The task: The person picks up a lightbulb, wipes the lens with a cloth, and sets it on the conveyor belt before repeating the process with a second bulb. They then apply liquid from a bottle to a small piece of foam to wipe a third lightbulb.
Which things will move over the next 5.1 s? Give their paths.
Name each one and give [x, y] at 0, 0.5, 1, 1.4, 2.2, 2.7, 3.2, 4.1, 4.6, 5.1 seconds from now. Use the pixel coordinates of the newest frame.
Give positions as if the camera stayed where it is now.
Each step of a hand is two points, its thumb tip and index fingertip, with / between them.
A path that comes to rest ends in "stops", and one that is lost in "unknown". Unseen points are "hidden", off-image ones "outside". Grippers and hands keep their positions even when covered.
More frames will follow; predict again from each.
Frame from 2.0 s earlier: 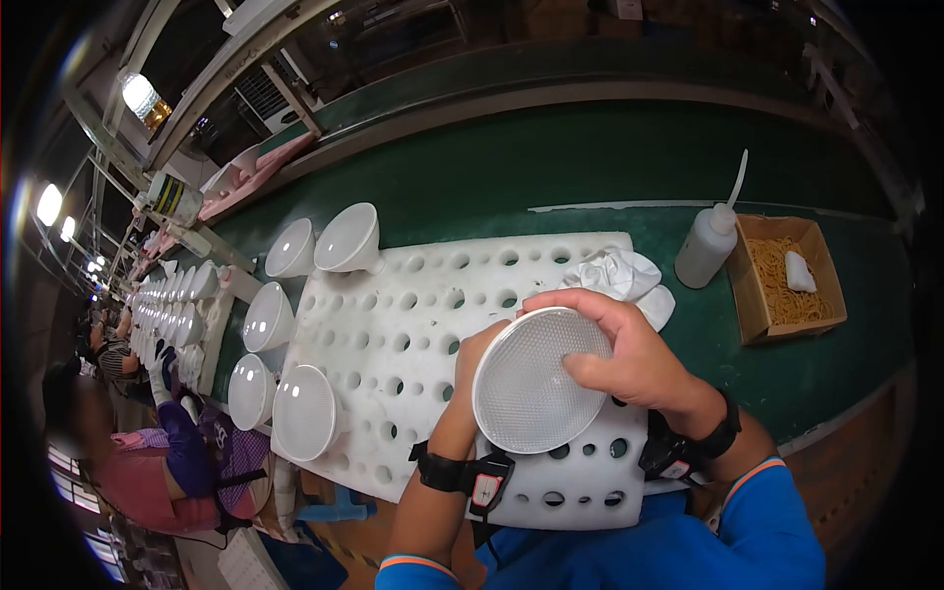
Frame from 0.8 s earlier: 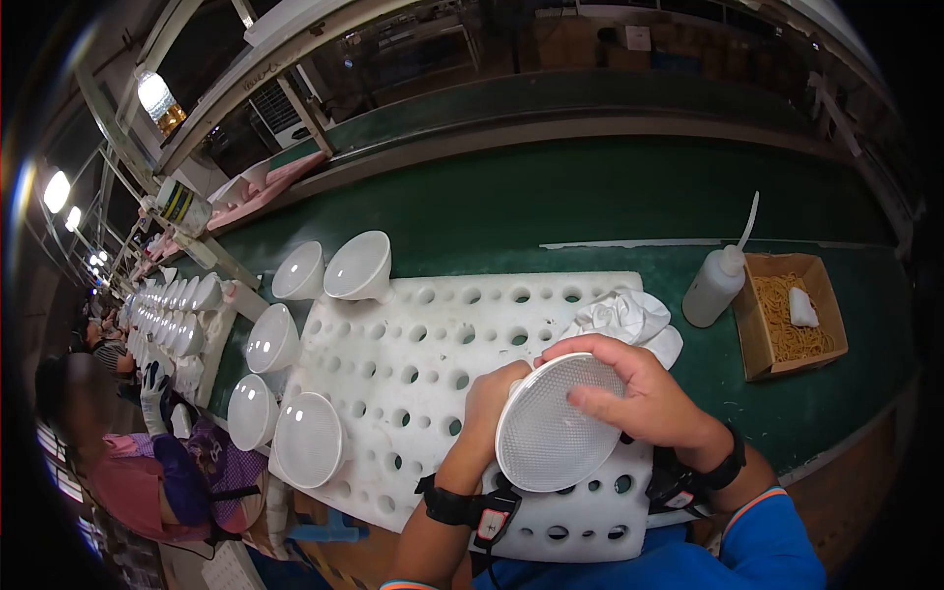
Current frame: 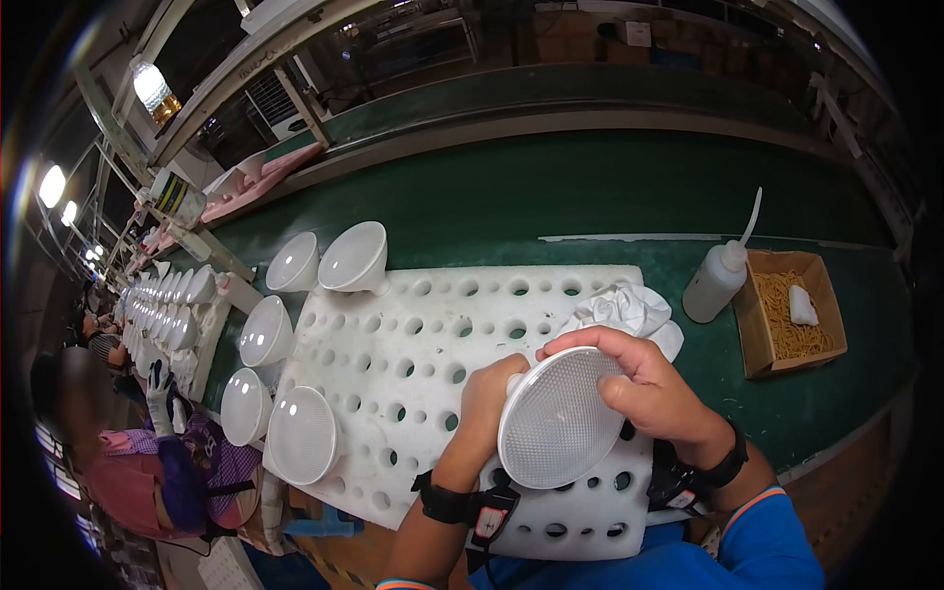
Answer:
left hand: [535, 384]/[529, 382] [536, 383]/[531, 381] [538, 387]/[527, 384] [535, 383]/[528, 383] [538, 383]/[526, 383] [536, 382]/[528, 382] [543, 385]/[553, 362] unknown
right hand: [589, 393]/[550, 353] [574, 379]/[547, 349] [565, 398]/[552, 357] [575, 377]/[548, 352] [588, 377]/[560, 351] [561, 398]/[548, 354] [566, 411]/[543, 356] [590, 421]/[563, 340] [583, 421]/[559, 366] [581, 416]/[560, 369]

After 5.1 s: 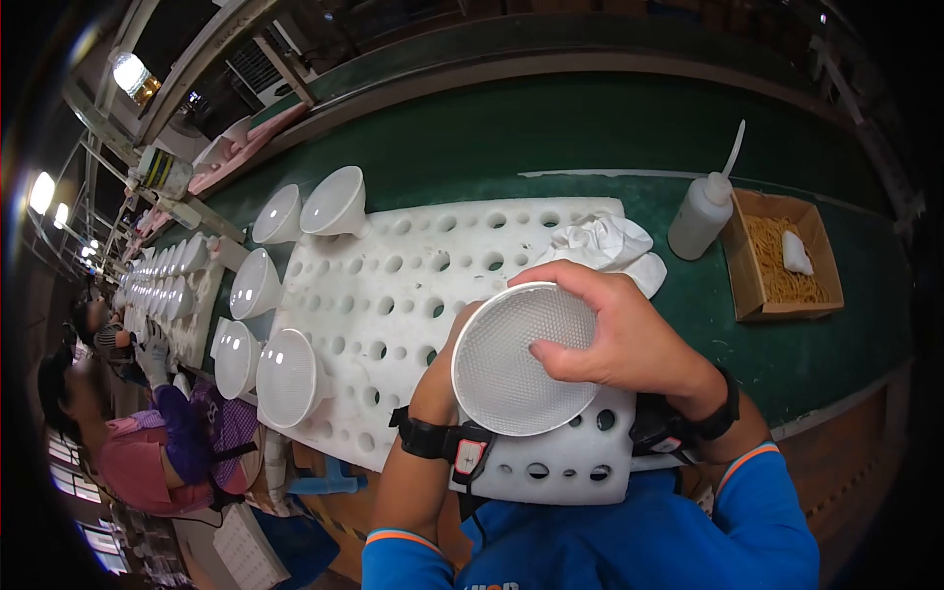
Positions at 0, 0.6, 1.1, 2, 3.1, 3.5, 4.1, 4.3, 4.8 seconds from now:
white lightbulb with textured lens: [527, 358] [534, 360] [548, 363] [534, 345] [534, 349] [531, 352] [534, 353] [530, 355] [505, 334]
left hand: [500, 325]/[515, 312] [525, 331]/[524, 324] [530, 334]/[527, 328] [526, 321]/[530, 299] [499, 316]/[516, 298] [514, 317]/[528, 302] [512, 319]/[527, 305] [510, 322]/[530, 304] [495, 318]/[508, 303]
right hand: [542, 336]/[522, 288] [524, 335]/[521, 302] [555, 343]/[520, 306] [547, 304]/[523, 273] [543, 319]/[522, 278] [552, 321]/[515, 280] [553, 317]/[518, 280] [557, 312]/[514, 283] [564, 290]/[531, 261]

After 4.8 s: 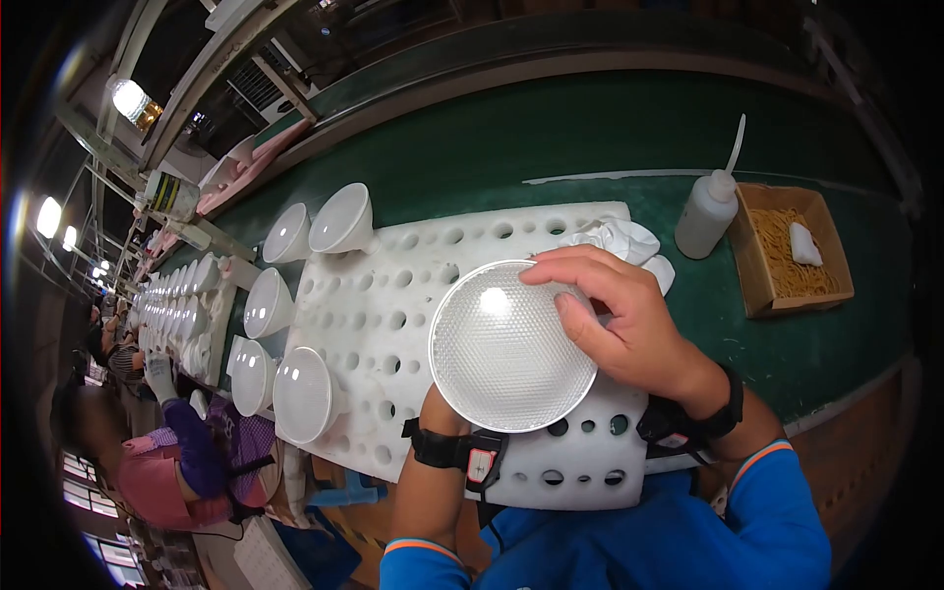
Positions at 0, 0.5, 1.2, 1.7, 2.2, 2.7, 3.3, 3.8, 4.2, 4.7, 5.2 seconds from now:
white lightbulb with textured lens: [513, 345] [517, 350] [506, 334] [492, 312] [494, 319] [523, 317] [548, 318] [547, 314] [546, 310] [511, 316] [545, 354]
small white foam piece: [804, 245] [804, 245] [800, 234] hidden hidden hidden [607, 262] [804, 267] stops
white cloth: [622, 246] [622, 246] [622, 246] [622, 246] [622, 246] [622, 246] [622, 246] [622, 246] [627, 259] [480, 342] [508, 347]
left hand: [504, 329]/[517, 313] [496, 330]/[506, 316] [483, 356]/[485, 342] [547, 317]/[539, 296] [530, 321]/[522, 295] [541, 325]/[535, 299] [539, 339]/[532, 318] unknown
right hand: [567, 301]/[533, 275] [571, 315]/[546, 321] [800, 250]/[805, 235] [803, 265]/[798, 246] [586, 410]/[560, 386] [532, 357]/[484, 324] [652, 290]/[610, 248] [714, 305]/[696, 258] [576, 289]/[568, 252] [460, 340]/[452, 273] [507, 382]/[482, 314]

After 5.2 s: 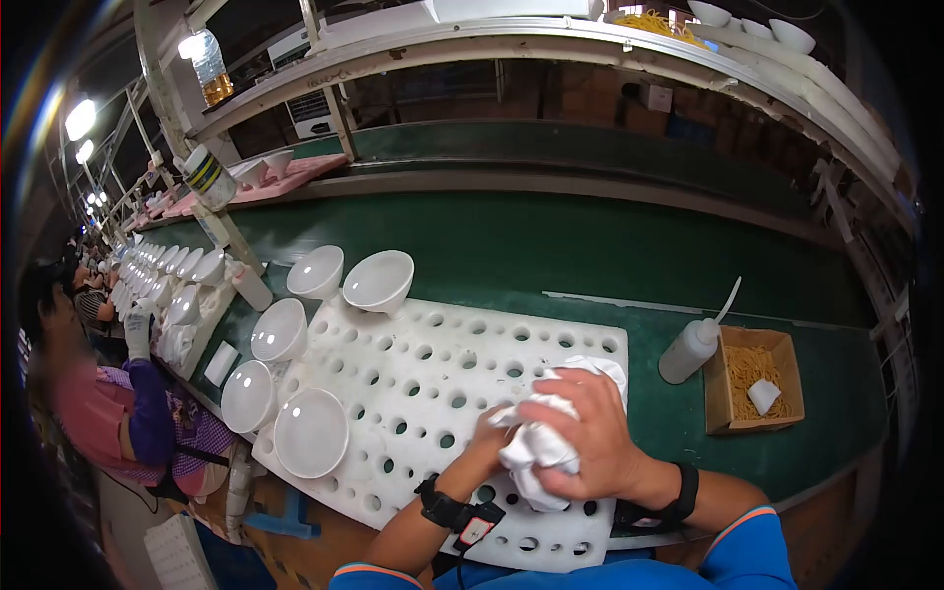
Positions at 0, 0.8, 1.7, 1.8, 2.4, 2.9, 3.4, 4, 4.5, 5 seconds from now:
white lightbulb with textured lens: [552, 442] [564, 418] [529, 423] [538, 416] [523, 419] [548, 443] [548, 449] stops
white cloth: [549, 435] [565, 411] [558, 392] [538, 407] [594, 350] [652, 394] stops
left hand: [533, 426]/[535, 403] [542, 425]/[539, 415] [541, 421]/[541, 405] [539, 421]/[539, 406] [536, 404]/[543, 389] [549, 417]/[561, 393] [534, 416]/[554, 407] [552, 421]/[565, 408] [530, 415]/[555, 409] [544, 420]/[555, 411]
right hand: [539, 460]/[534, 409] [575, 411]/[568, 364] [563, 391]/[552, 347] [531, 438]/[530, 375] [590, 356]/[589, 326] [556, 456]/[565, 370] [564, 435]/[566, 390] [569, 431]/[563, 399] stops

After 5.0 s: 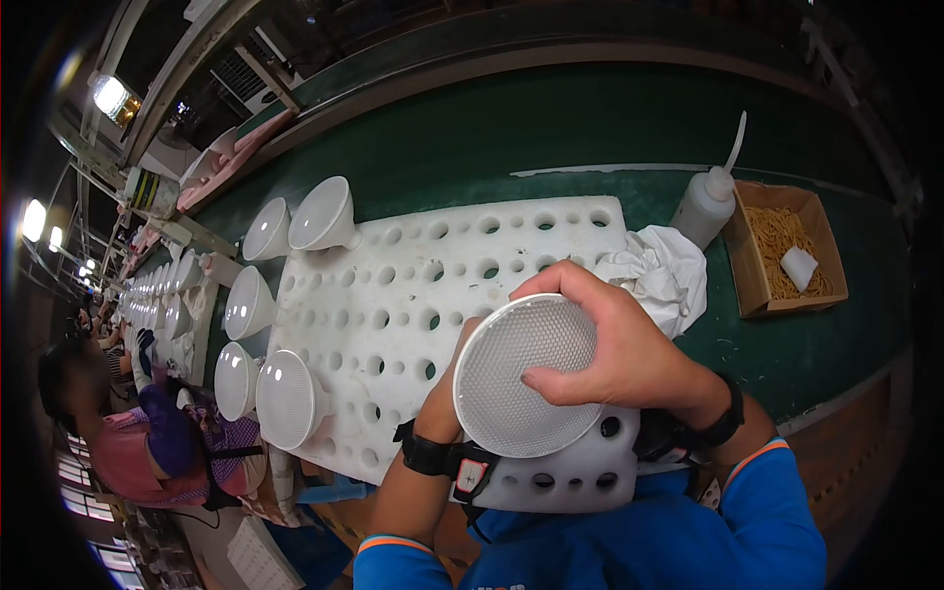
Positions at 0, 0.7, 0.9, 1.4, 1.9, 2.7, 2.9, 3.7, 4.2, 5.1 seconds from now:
white lightbulb with textured lens: [531, 376] [532, 375] [533, 374] [532, 376] [533, 376] [531, 376] [533, 378] [531, 379] [511, 347] [540, 381]
white cloth: [659, 274] [659, 274] [659, 274] [659, 274] [659, 274] [659, 274] [659, 274] [659, 274] [639, 312] [559, 388]
left hand: [521, 330]/[539, 314] [524, 334]/[536, 320] [525, 332]/[533, 322] [523, 336]/[529, 322] [519, 337]/[529, 325] [517, 340]/[527, 327] [515, 343]/[529, 327] [530, 342]/[536, 340] [534, 334]/[540, 317] [541, 340]/[543, 329]
right hand: [545, 353]/[518, 303] [542, 352]/[524, 301] [547, 348]/[525, 301] [546, 356]/[524, 305] [548, 343]/[525, 303] [548, 343]/[527, 302] [547, 346]/[525, 305] [525, 366]/[509, 315] [625, 309]/[620, 275] [564, 403]/[502, 309]

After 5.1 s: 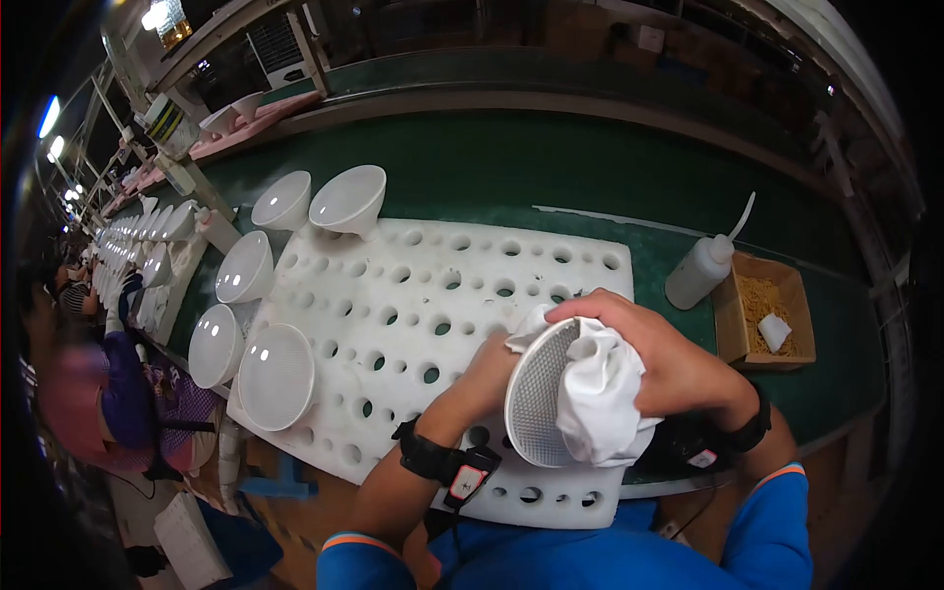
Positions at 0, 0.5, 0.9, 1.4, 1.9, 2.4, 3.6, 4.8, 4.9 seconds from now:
white lightbulb with textured lens: [558, 392] [548, 387] [541, 377] [539, 380] hidden hidden [559, 377] [555, 390] [553, 391]
white cloth: [599, 389] [598, 387] [606, 384] [603, 384] [635, 323] [669, 333] stops
left hand: [553, 359]/[552, 351] [548, 355]/[551, 346] [545, 350]/[549, 338] [549, 350]/[556, 332] unknown
right hand: [594, 407]/[555, 316] [582, 386]/[561, 307] [578, 374]/[561, 297] [585, 376]/[558, 306] [616, 308]/[607, 278] [617, 367]/[611, 273] [573, 353]/[552, 306] [592, 349]/[552, 319] [591, 350]/[550, 318]

